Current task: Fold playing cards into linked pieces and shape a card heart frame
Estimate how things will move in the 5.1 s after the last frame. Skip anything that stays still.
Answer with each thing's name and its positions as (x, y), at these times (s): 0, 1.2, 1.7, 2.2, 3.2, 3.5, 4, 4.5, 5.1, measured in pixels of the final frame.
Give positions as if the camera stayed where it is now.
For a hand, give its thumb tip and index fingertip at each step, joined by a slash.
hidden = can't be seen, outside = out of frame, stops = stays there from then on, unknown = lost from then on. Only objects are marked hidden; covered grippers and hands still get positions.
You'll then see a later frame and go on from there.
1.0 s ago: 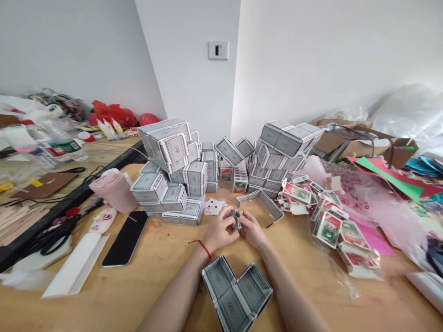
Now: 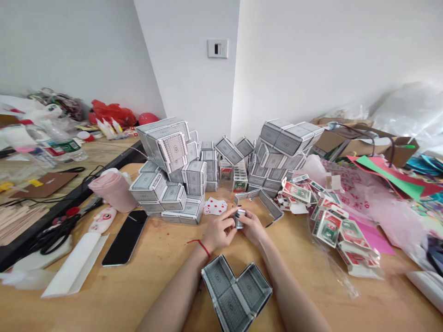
left hand: (233, 230)/(233, 234) (231, 215)/(230, 225) (232, 218)/(226, 216) (236, 227)/(235, 208) (232, 225)/(233, 207) stops
right hand: (238, 218)/(236, 210) (230, 225)/(238, 204) (235, 216)/(238, 206) (241, 221)/(240, 205) (239, 214)/(234, 215) stops

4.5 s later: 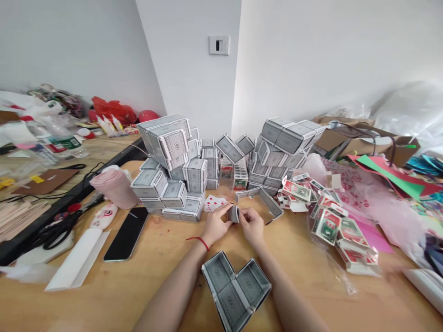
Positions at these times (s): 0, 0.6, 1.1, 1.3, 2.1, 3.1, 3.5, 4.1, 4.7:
red diamonds playing card: (217, 203) (217, 203) (217, 203) (217, 203) (217, 203) (218, 203) (220, 205) (223, 209) (227, 208)
left hand: (229, 222)/(234, 205) (231, 224)/(235, 206) (230, 219)/(231, 202) (231, 219)/(231, 203) (233, 216)/(232, 214) (221, 208)/(224, 207) (224, 211)/(221, 201) (229, 213)/(224, 203) (228, 213)/(233, 210)
right hand: (239, 214)/(236, 214) (238, 211)/(235, 215) (236, 215)/(233, 211) (238, 216)/(233, 213) (240, 210)/(237, 221) (242, 210)/(242, 219) (245, 210)/(245, 210) (242, 209)/(240, 217) (247, 206)/(238, 217)

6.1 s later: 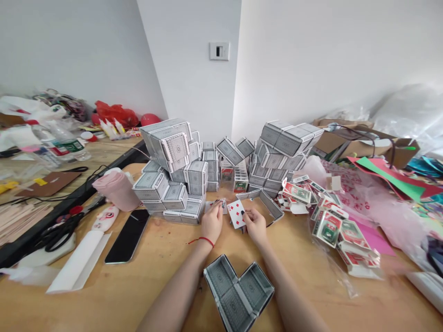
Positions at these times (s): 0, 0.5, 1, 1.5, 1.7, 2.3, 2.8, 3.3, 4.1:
red diamonds playing card: (219, 206) (226, 209) (234, 207) (229, 210) (229, 209) (231, 216) (230, 214) stops
left hand: (222, 209)/(225, 202) (233, 217)/(240, 213) (229, 212)/(235, 216) (218, 203)/(226, 197) (220, 204)/(227, 199) (227, 210)/(229, 206) (227, 211)/(229, 212) (229, 211)/(231, 208) (228, 212)/(231, 209)

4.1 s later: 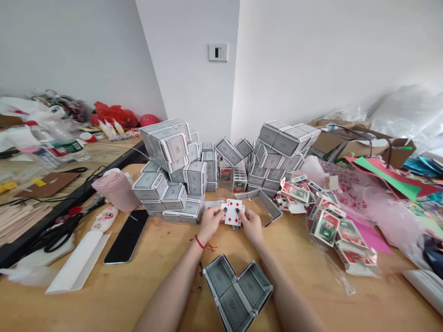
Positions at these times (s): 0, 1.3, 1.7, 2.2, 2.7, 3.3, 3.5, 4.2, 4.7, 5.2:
left hand: (227, 212)/(230, 209) (228, 213)/(231, 208) (223, 211)/(226, 209) (228, 215)/(231, 210) (231, 217)/(229, 213) (232, 217)/(226, 217) (230, 215)/(229, 214) (228, 215)/(225, 215) (231, 214)/(230, 214) (232, 215)/(227, 220)

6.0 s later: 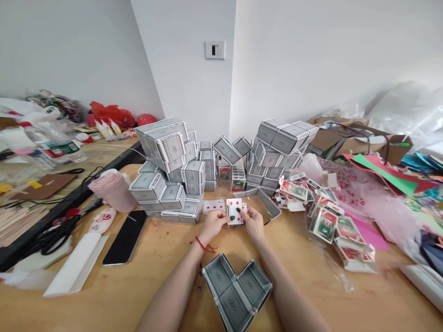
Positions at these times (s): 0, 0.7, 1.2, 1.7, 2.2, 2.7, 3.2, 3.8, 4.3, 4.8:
right hand: (240, 210)/(242, 215) (241, 211)/(239, 211) (241, 211)/(237, 211) (241, 212)/(236, 210) (241, 211)/(237, 212) (242, 208)/(238, 206) (240, 215)/(235, 212) (240, 210)/(235, 210) (239, 212)/(234, 214) (238, 214)/(239, 224)

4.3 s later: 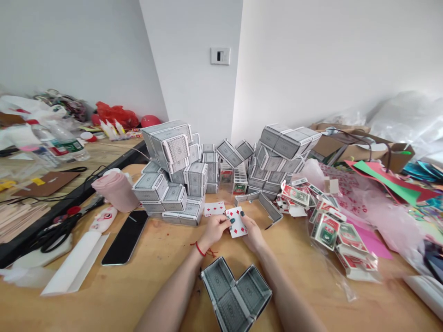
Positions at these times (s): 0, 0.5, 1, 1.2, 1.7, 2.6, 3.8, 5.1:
red diamonds playing card: (236, 222) (234, 223) (231, 218) (230, 218) (229, 217) (232, 218) (230, 224) (227, 226)
left hand: (235, 222)/(227, 231) (233, 222)/(229, 231) (235, 220)/(227, 222) (235, 219)/(228, 220) (233, 216)/(228, 215) (226, 214)/(228, 208) (225, 216)/(229, 214) (227, 215)/(230, 215)
right hand: (241, 215)/(235, 218) (239, 217)/(240, 227) (233, 222)/(236, 233) (232, 223)/(235, 234) (228, 225)/(230, 233) (237, 215)/(236, 213) (237, 219)/(240, 218) (235, 217)/(232, 223)

